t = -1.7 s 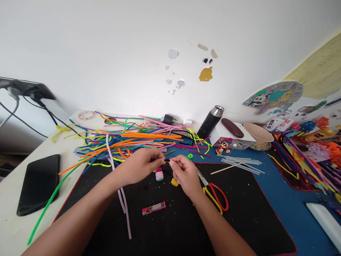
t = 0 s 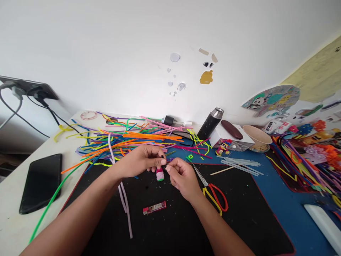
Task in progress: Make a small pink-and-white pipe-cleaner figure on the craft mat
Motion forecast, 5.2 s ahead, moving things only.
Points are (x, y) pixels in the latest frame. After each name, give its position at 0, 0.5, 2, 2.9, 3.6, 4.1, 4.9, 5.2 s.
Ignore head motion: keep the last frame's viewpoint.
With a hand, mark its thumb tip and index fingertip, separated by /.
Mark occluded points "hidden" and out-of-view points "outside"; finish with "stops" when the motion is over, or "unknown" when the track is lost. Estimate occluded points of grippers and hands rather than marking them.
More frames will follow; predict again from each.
short black pipe cleaner: (165, 163) (167, 160) (168, 157) (169, 159) (171, 162) (170, 158) (170, 159) (172, 162)
right hand: (166, 165)/(171, 171) (167, 163)/(171, 170) (171, 162)/(171, 165) (169, 166)/(171, 170) (171, 167)/(172, 171) (173, 163)/(173, 167) (172, 164)/(173, 169) (172, 169)/(173, 173)

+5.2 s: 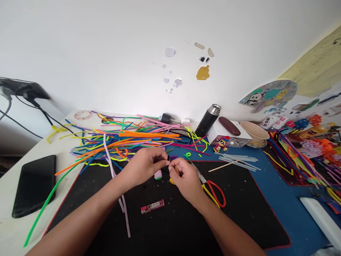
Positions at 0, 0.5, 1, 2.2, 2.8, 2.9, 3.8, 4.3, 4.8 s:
short black pipe cleaner: (169, 160) (172, 164) (167, 157) (169, 159) (172, 167) (171, 163) (168, 158) stops
left hand: (168, 162)/(165, 165) (168, 164)/(168, 168) (172, 156)/(165, 158) (172, 161)/(166, 165) (168, 166)/(167, 172) (169, 164)/(167, 169) (174, 159)/(166, 160) (173, 160)/(166, 162) (172, 161)/(166, 164)

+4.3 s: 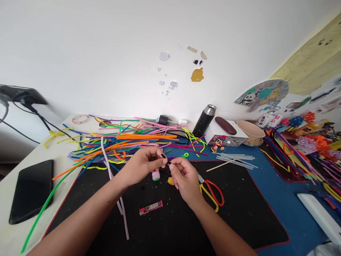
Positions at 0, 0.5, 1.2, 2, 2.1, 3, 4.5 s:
short black pipe cleaner: (166, 159) (166, 160) (169, 168) (159, 151) (159, 151) (164, 163) (139, 183)
left hand: (169, 160)/(163, 163) (168, 162)/(163, 165) (164, 167)/(166, 173) (162, 150)/(157, 152) (162, 151)/(158, 153) (168, 159)/(162, 162) (136, 181)/(133, 189)
right hand: (170, 163)/(171, 167) (171, 164)/(171, 169) (168, 175)/(172, 177) (174, 164)/(175, 187) (175, 162)/(172, 187) (168, 163)/(169, 170) (159, 198)/(159, 207)

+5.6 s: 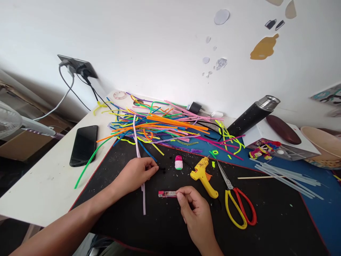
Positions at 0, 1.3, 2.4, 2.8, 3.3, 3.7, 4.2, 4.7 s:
short black pipe cleaner: (162, 169) (170, 175) (174, 172) (173, 171) (177, 175) (171, 170) (170, 170) (172, 175)
left hand: (159, 167)/(156, 173) (168, 173)/(162, 180) (175, 174)/(171, 175) (174, 174)/(171, 176) (173, 176)/(173, 180) (171, 170)/(166, 174) (174, 169)/(164, 173) (169, 175)/(168, 177)
right hand: (178, 192)/(175, 199) (177, 176)/(175, 178) (180, 174)/(180, 179) (179, 177)/(179, 182) (179, 180)/(178, 184) (176, 177)/(175, 182) (175, 177)/(174, 179) (176, 179)/(176, 184)

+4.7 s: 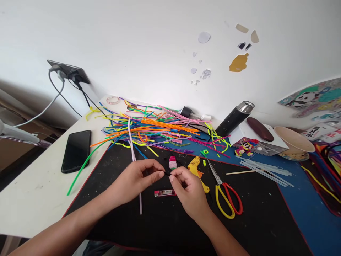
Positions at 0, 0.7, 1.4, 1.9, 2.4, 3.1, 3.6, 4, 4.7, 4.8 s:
short black pipe cleaner: (167, 174) (157, 171) (158, 171) (158, 171) (158, 171) (157, 169) (165, 176) (166, 180) (169, 176) (168, 176)
left hand: (164, 173)/(163, 175) (153, 170)/(152, 175) (154, 168)/(153, 173) (154, 169)/(152, 174) (154, 169)/(152, 174) (154, 167)/(152, 173) (160, 174)/(157, 183) (162, 179)/(159, 187) (166, 173)/(163, 181) (166, 173)/(163, 180)
right hand: (171, 176)/(171, 181) (174, 191)/(174, 200) (174, 192)/(173, 200) (173, 192)/(172, 200) (173, 191)/(172, 200) (173, 188)/(172, 197) (174, 176)/(172, 179) (171, 179)/(170, 182) (172, 179)/(173, 185) (172, 179)/(173, 185)

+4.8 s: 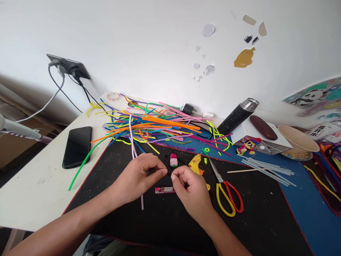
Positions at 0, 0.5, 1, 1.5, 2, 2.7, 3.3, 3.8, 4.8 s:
short black pipe cleaner: (169, 173) (168, 172) (159, 167) (159, 167) (158, 167) (160, 159) (163, 163) (163, 165) (187, 171)
scissors with red and yellow handles: (224, 188) (224, 188) (224, 188) (224, 188) (224, 188) (224, 188) (223, 187) (223, 187) (251, 185)
left hand: (166, 170)/(164, 177) (165, 167)/(161, 174) (157, 162)/(153, 171) (156, 164)/(154, 170) (156, 164)/(154, 171) (159, 157)/(151, 163) (162, 160)/(156, 166) (162, 162)/(156, 167) (187, 168)/(182, 174)
right hand: (173, 177)/(173, 182) (174, 173)/(171, 178) (178, 181)/(175, 187) (177, 188)/(174, 194) (174, 188)/(172, 196) (219, 181)/(217, 181) (227, 196)/(224, 185) (228, 194)/(224, 184) (255, 185)/(238, 180)

